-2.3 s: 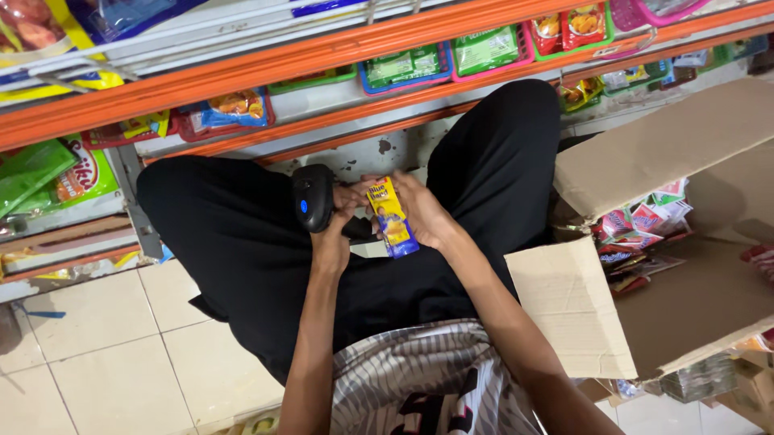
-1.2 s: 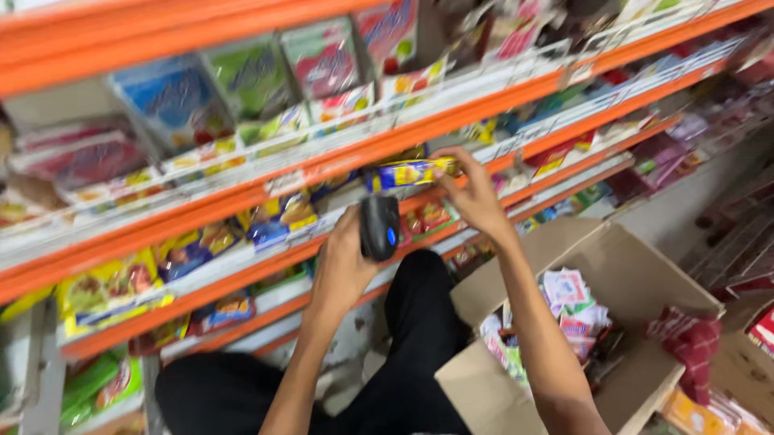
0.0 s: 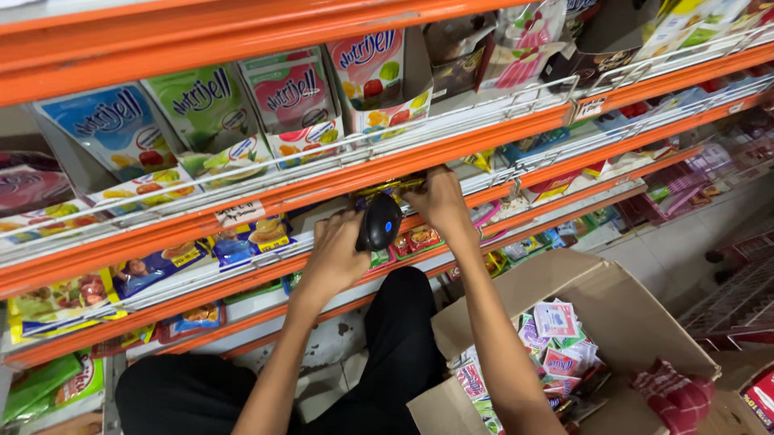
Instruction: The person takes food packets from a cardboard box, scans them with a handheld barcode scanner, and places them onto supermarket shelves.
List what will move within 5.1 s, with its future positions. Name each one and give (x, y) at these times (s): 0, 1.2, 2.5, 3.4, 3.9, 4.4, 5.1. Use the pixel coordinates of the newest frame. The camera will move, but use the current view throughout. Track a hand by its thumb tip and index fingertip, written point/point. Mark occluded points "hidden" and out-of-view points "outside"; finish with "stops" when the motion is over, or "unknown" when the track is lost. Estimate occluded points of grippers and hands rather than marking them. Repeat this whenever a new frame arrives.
black handheld barcode scanner: (380, 222) (371, 303) (645, 411) (656, 425) outside (643, 425) (649, 429)
yellow and blue Blue Band sachet: (392, 187) (402, 226) stops
green and white Nutrijell packet: hidden hidden (530, 393) (530, 393) (530, 393) (531, 389) (586, 398)
large open cardboard box: (568, 356) (568, 356) (541, 364) stops
left hand: (367, 254)/(373, 226) (394, 318)/(385, 304) outside (489, 432)/(516, 431) (475, 381)/(482, 373) (474, 404)/(482, 404) (529, 406)/(532, 408)
right hand: (399, 194)/(410, 168) (363, 342)/(384, 291) (629, 421)/(654, 418) (639, 420)/(660, 418) (637, 430)/(660, 431) (627, 419)/(647, 422) (631, 418)/(656, 424)

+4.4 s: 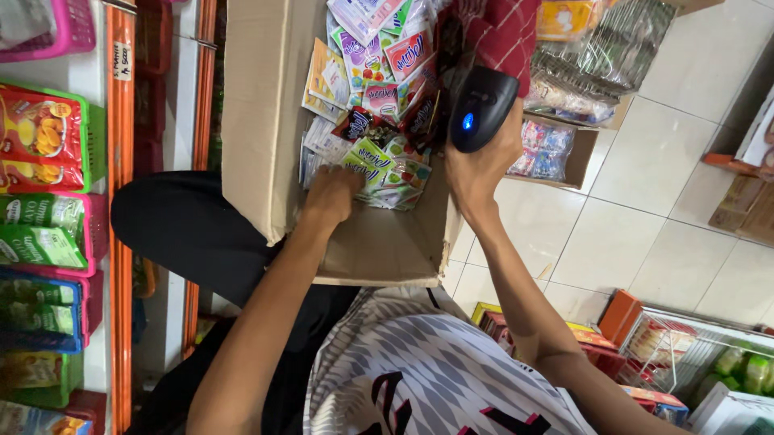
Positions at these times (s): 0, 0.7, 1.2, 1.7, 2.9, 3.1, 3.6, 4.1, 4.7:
black handheld barcode scanner: (481, 109) (489, 109) (339, 320) outside outside outside outside outside hidden
green and white Nutrijell packet: (365, 162) (376, 171) outside outside outside outside hidden hidden hidden
large open cardboard box: (351, 133) (355, 132) (412, 123) stops
left hand: (353, 195)/(362, 185) (377, 179)/(381, 177) (270, 371)/(243, 400) outside outside outside outside unknown
right hand: (465, 115)/(483, 103) (467, 111)/(493, 97) (313, 366)/(311, 324) outside outside outside outside outside unknown

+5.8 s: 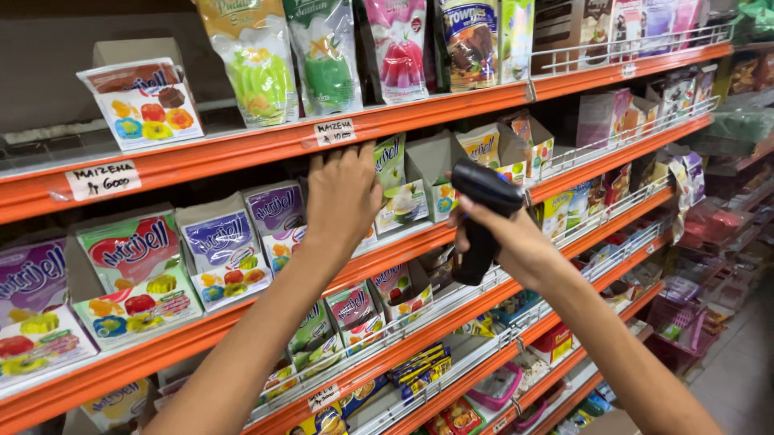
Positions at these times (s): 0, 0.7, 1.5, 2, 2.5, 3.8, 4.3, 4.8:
black handheld barcode scanner: (486, 197) (407, 223) (546, 348) outside outside outside outside outside
green and white Nutrijell packet: (388, 163) (392, 157) (404, 171) stops
left hand: (373, 179)/(368, 143) (372, 165)/(376, 138) (482, 300)/(476, 292) outside outside outside outside outside
right hand: (464, 200)/(459, 195) (406, 252)/(398, 213) (527, 369)/(526, 346) outside outside outside outside outside

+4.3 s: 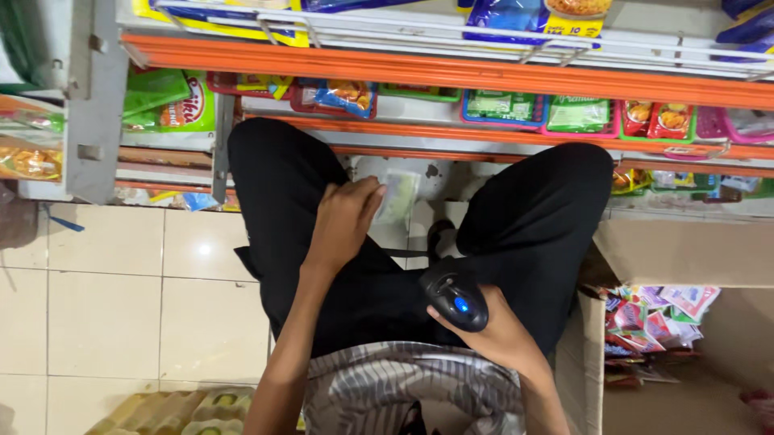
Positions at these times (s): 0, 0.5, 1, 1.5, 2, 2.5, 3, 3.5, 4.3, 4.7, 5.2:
black handheld barcode scanner: (455, 295) (445, 293) (452, 285) (463, 280) (574, 260) outside hidden hidden hidden hidden outside
green and white Nutrijell packet: (397, 197) (396, 190) (423, 202) (431, 208) (496, 260) hidden hidden hidden hidden hidden hidden
left hand: (379, 188)/(371, 195) (398, 196)/(392, 196) (418, 195)/(403, 206) (417, 191)/(408, 210) (489, 243)/(479, 239) unknown
right hand: (431, 308)/(448, 309) (449, 307)/(451, 294) (465, 303)/(459, 283) (470, 298)/(467, 272) (507, 268)/(540, 269) unknown

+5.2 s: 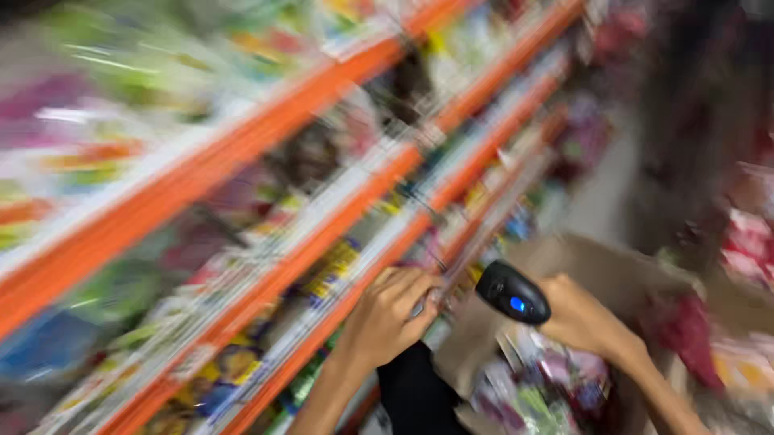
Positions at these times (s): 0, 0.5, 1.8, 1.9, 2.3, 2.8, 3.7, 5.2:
black handheld barcode scanner: (513, 294) (543, 327) (394, 405) (358, 429) outside outside outside (416, 279)
green and white Nutrijell packet: hidden (513, 341) outside outside outside outside outside (200, 354)
left hand: (433, 304)/(437, 289) (503, 353)/(503, 335) outside outside outside outside outside (95, 353)/(68, 294)
right hand: (531, 322)/(515, 294) (557, 334)/(557, 317) outside outside outside outside outside (309, 316)/(358, 298)

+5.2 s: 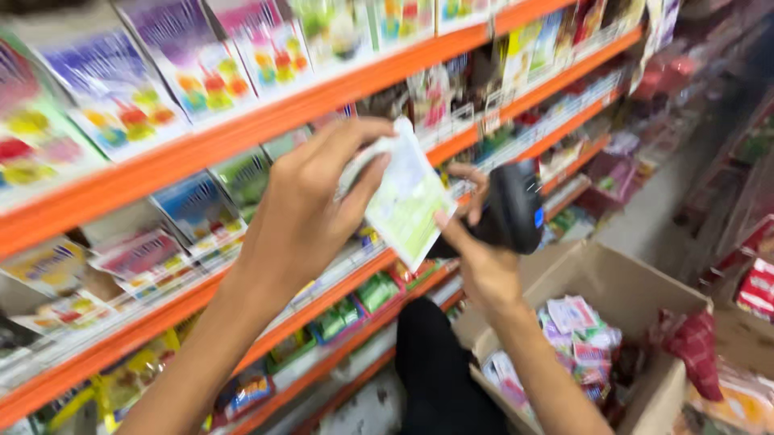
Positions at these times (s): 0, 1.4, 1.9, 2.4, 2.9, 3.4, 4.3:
black handheld barcode scanner: (510, 208) (351, 42) (368, 44) (382, 64) (531, 275) (580, 383) (573, 369)
green and white Nutrijell packet: (405, 199) outside outside outside outside hidden hidden
left hand: (384, 170)/(383, 140) (301, 6)/outside (333, 40)/(355, 17) (352, 60)/(364, 27) (482, 275)/(485, 255) (510, 394)/(507, 388) (505, 398)/(506, 391)
right hand: (434, 221)/(468, 216) (357, 79)/(345, 37) (371, 78)/(369, 56) (381, 91)/(383, 51) (530, 275)/(539, 252) (603, 422)/(596, 389) (580, 381)/(582, 367)

